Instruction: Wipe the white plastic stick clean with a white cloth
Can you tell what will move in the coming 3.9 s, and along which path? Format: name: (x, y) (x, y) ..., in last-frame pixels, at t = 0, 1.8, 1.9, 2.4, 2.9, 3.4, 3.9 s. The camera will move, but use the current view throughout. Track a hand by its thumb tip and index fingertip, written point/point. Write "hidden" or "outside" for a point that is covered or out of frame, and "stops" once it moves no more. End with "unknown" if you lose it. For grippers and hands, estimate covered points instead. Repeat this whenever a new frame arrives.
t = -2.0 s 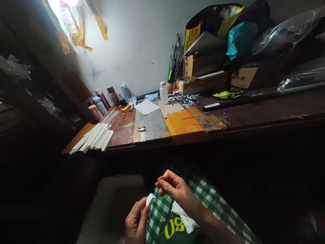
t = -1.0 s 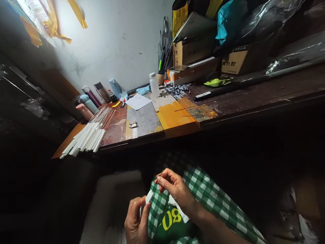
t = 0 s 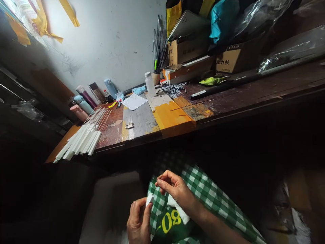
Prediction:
white plastic stick: (148, 204) (153, 198) (153, 198) (148, 185) (130, 167) (134, 157) (138, 159)
left hand: (149, 204)/(149, 201) (155, 200)/(153, 193) (155, 200)/(153, 193) (148, 185)/(149, 181) (131, 149)/(132, 156) (134, 140)/(136, 148) (139, 145)/(141, 148)
right hand: (157, 180)/(158, 183) (163, 174)/(167, 180) (163, 174)/(167, 180) (166, 169)/(166, 174) (147, 148)/(143, 148) (139, 135)/(136, 137) (141, 129)/(137, 130)

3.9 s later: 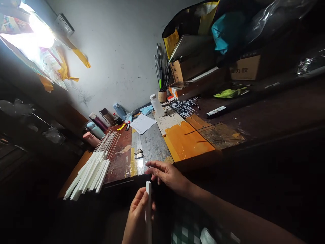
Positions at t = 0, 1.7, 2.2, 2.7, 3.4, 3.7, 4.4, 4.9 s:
white plastic stick: (148, 211) (159, 241) outside outside outside (169, 241) (142, 241) (142, 221)
white cloth: (208, 237) outside outside outside outside (199, 243) (183, 218) (188, 241)
left hand: (148, 190)/(151, 190) (160, 219)/(158, 215) outside outside (162, 231)/(164, 228) (168, 233)/(172, 231) (139, 230)/(141, 226) (140, 197)/(143, 201)
right hand: (149, 168)/(145, 167) outside (204, 224)/(201, 227) (198, 234)/(201, 240) (203, 233)/outside (188, 221)/(187, 225) (173, 199)/(173, 205) (170, 212)/(169, 220)

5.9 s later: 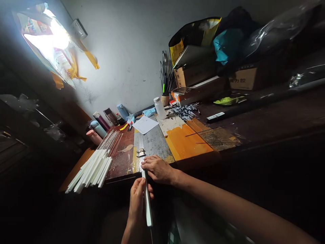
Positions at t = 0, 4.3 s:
white plastic stick: (147, 199) outside
left hand: (146, 177)/(146, 182) outside
right hand: (148, 171)/(141, 170) outside

